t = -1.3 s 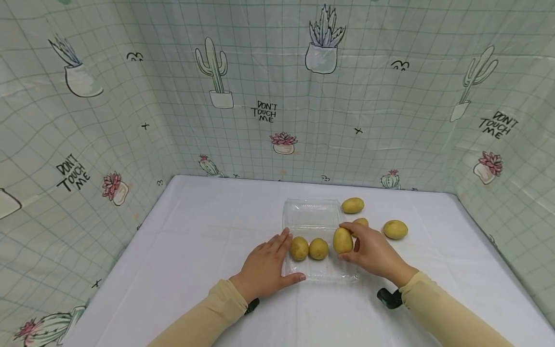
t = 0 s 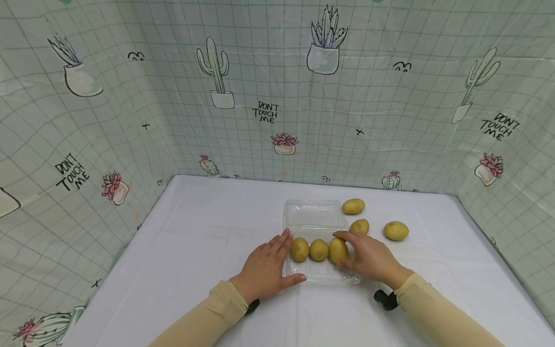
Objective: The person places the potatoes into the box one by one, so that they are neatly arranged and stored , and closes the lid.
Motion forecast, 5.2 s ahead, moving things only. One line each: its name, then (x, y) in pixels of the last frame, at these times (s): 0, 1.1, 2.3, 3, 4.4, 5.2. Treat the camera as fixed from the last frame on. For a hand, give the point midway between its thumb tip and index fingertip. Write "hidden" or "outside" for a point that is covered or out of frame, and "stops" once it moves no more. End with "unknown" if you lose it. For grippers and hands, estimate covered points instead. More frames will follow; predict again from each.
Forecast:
right hand: (337, 249) (338, 248) (357, 242) (387, 237) (395, 228) (392, 230)

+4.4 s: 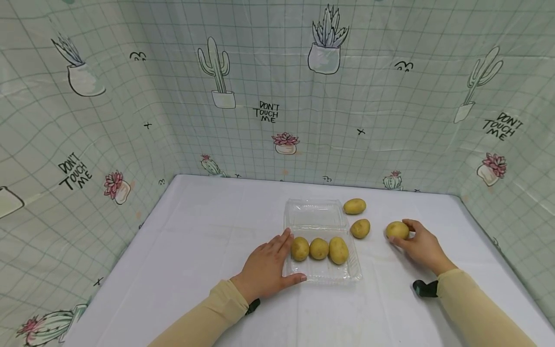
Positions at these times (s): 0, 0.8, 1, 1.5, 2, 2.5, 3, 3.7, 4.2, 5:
yellow potato: (397, 231) (395, 231) (395, 231) (390, 231) (387, 232) (383, 228) (370, 227) (348, 235) (332, 245) (311, 257)
right hand: (396, 228) (393, 230) (393, 230) (389, 231) (386, 231) (382, 227) (368, 227) (347, 235) (330, 244) (310, 256)

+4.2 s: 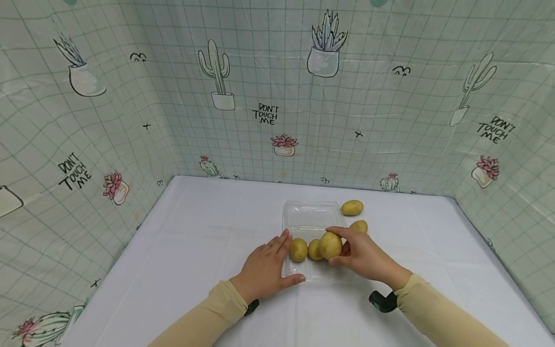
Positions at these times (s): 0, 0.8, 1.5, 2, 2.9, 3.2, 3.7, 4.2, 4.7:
yellow potato: (330, 246) (310, 258) (300, 265) stops
right hand: (329, 245) (309, 256) (304, 259) (304, 262) (305, 261) (308, 260) (317, 256) (333, 249) (356, 237)

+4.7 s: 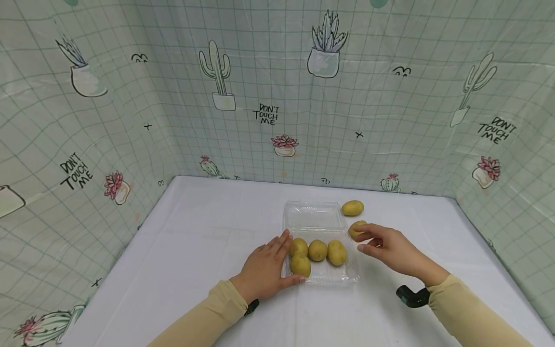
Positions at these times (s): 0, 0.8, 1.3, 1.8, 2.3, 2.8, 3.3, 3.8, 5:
yellow potato: (357, 230) (357, 230) (357, 230) (358, 230) (359, 231) (360, 231) (360, 232) (364, 232) (343, 241)
right hand: (356, 238) (370, 229) (365, 226) (359, 229) (359, 230) (360, 231) (359, 232) (364, 232) (342, 241)

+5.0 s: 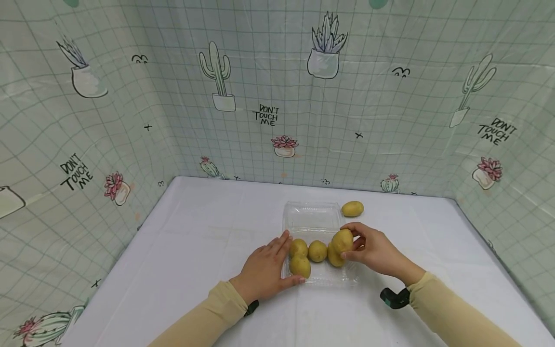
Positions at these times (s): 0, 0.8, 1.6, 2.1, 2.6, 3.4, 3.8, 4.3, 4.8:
yellow potato: (343, 242) (323, 260) (320, 264) stops
right hand: (342, 242) (322, 260) (320, 260) (319, 262) (319, 262) (321, 262) (323, 260) (333, 251) (363, 232)

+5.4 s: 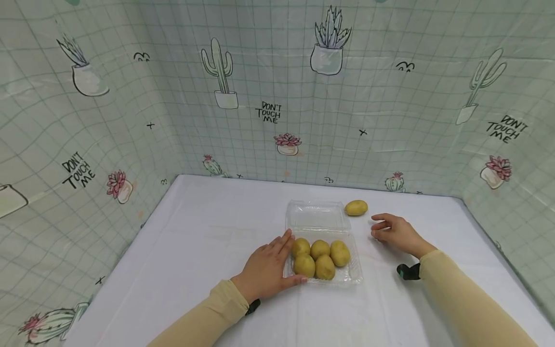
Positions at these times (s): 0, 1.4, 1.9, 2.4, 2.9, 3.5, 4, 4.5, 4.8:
yellow potato: (356, 208) (356, 207) (356, 209) (357, 211) (361, 215) (363, 222) (355, 239) (351, 255) (349, 259)
right hand: (371, 225) (363, 208) (360, 210) (358, 211) (363, 214) (364, 222) (356, 239) (352, 254) (349, 258)

